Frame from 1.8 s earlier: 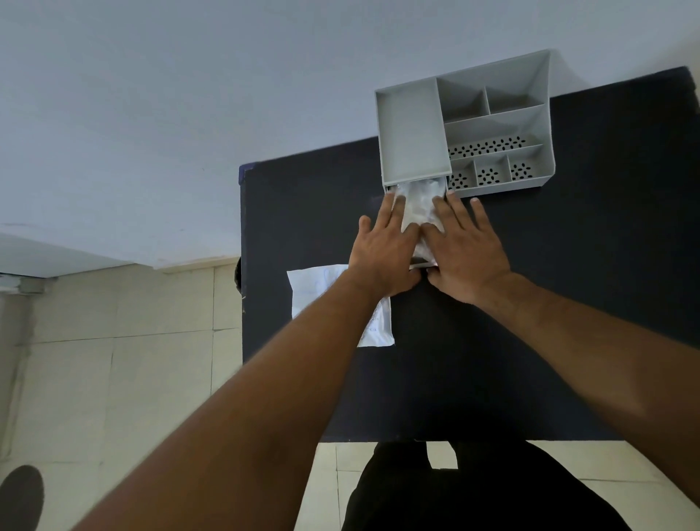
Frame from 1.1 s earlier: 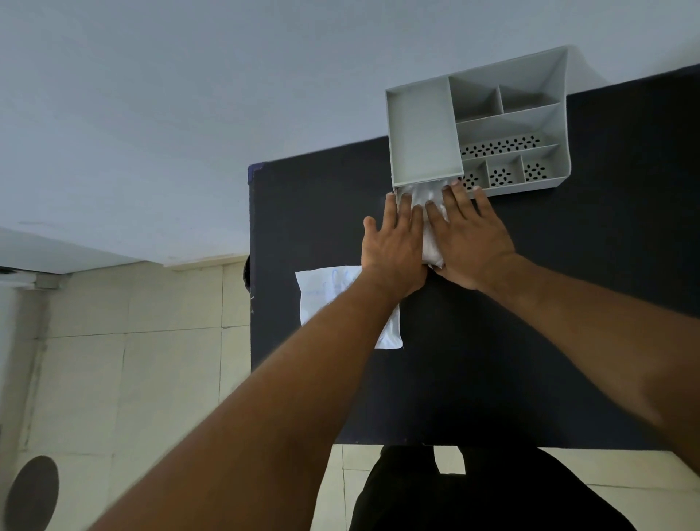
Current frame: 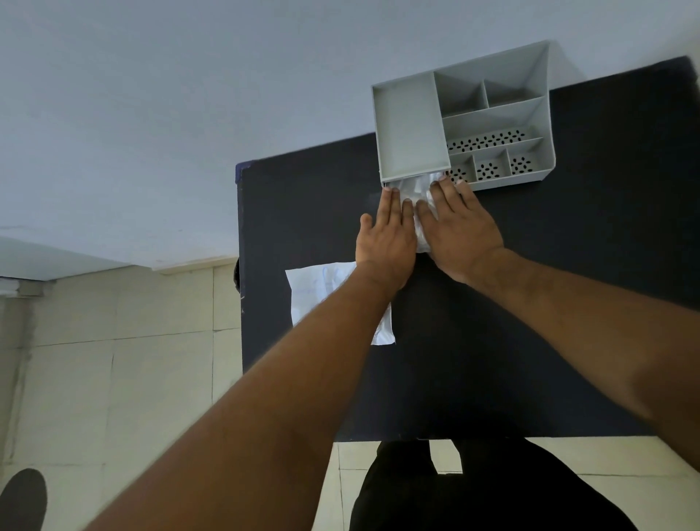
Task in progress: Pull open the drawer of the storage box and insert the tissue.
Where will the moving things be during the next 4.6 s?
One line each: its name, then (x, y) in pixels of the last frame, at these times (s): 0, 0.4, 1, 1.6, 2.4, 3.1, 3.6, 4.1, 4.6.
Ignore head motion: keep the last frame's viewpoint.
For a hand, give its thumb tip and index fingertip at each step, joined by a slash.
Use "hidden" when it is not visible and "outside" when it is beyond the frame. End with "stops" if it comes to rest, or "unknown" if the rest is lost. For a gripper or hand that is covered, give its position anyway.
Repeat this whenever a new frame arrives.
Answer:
small grey storage box drawer: (418, 214) (418, 214) (418, 214) (418, 214) (418, 214) (418, 214) (418, 214) (420, 198) (421, 197)
left hand: (408, 239)/(402, 194) (402, 237)/(399, 194) (422, 251)/(407, 218) (404, 215)/(400, 214) (413, 242)/(413, 224) (405, 237)/(411, 217) (412, 243)/(407, 199) (404, 233)/(402, 196) (404, 231)/(405, 199)
right hand: (425, 245)/(421, 193) (425, 249)/(427, 196) (430, 247)/(432, 208) (427, 218)/(437, 205) (431, 219)/(433, 217) (425, 240)/(429, 206) (427, 239)/(428, 206) (431, 232)/(424, 190) (430, 238)/(420, 191)

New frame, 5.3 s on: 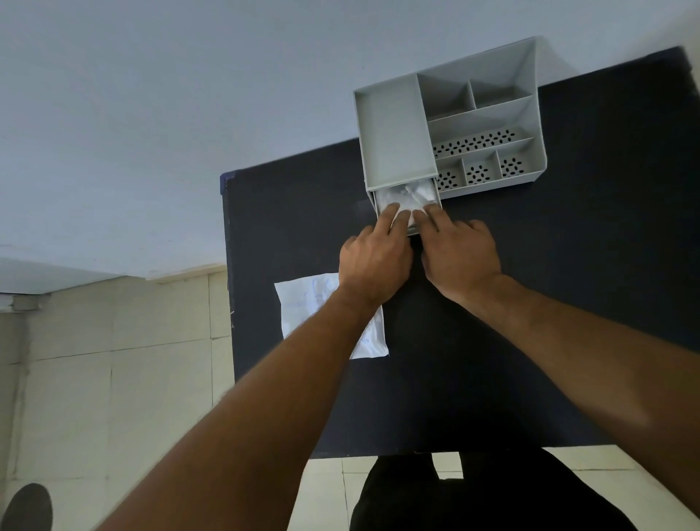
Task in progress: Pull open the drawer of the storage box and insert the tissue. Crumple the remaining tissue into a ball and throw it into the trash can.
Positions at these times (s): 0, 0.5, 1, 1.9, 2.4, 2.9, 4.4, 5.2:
small grey storage box drawer: (408, 210) (408, 210) (405, 205) (409, 197) (403, 189) (397, 190) stops
white tissue with faint blue marks: (317, 304) (317, 304) (317, 304) (317, 304) (317, 304) (317, 304) (276, 384) outside
left hand: (402, 239)/(399, 215) (395, 235)/(398, 208) (384, 224)/(388, 214) (389, 210)/(390, 184) (388, 192)/(379, 153) (381, 258)/(358, 215) (268, 389)/(296, 374) outside/(221, 530)
right hand: (427, 247)/(421, 211) (422, 247)/(416, 211) (427, 231)/(417, 204) (427, 212)/(421, 184) (424, 188)/(421, 159) (389, 263)/(384, 217) (291, 370)/(290, 367) outside

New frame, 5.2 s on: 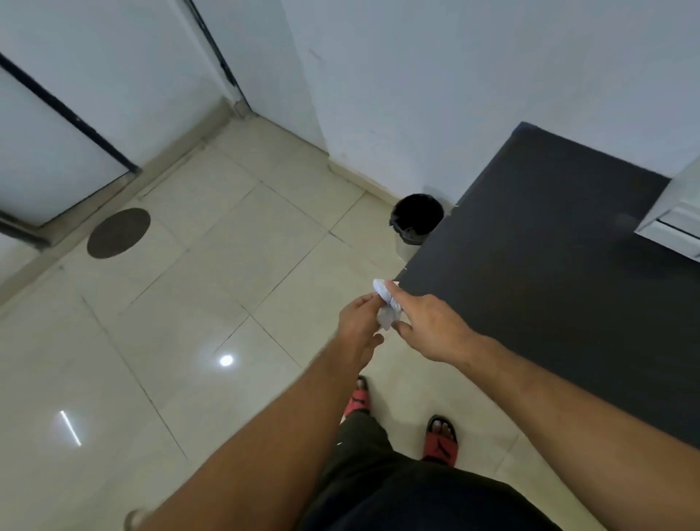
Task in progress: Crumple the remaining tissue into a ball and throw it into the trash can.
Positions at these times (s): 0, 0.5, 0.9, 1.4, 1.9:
white tissue with faint blue marks: (386, 301) (282, 231) (293, 185) (357, 148) (401, 178)
left hand: (390, 301)/(394, 303) (279, 231)/(287, 233) (295, 185)/(296, 187) (339, 138)/(345, 140) (371, 157)/(378, 150)
right hand: (396, 318)/(382, 284) (290, 246)/(275, 218) (273, 190)/(284, 184) (350, 145)/(361, 137) (401, 173)/(403, 170)

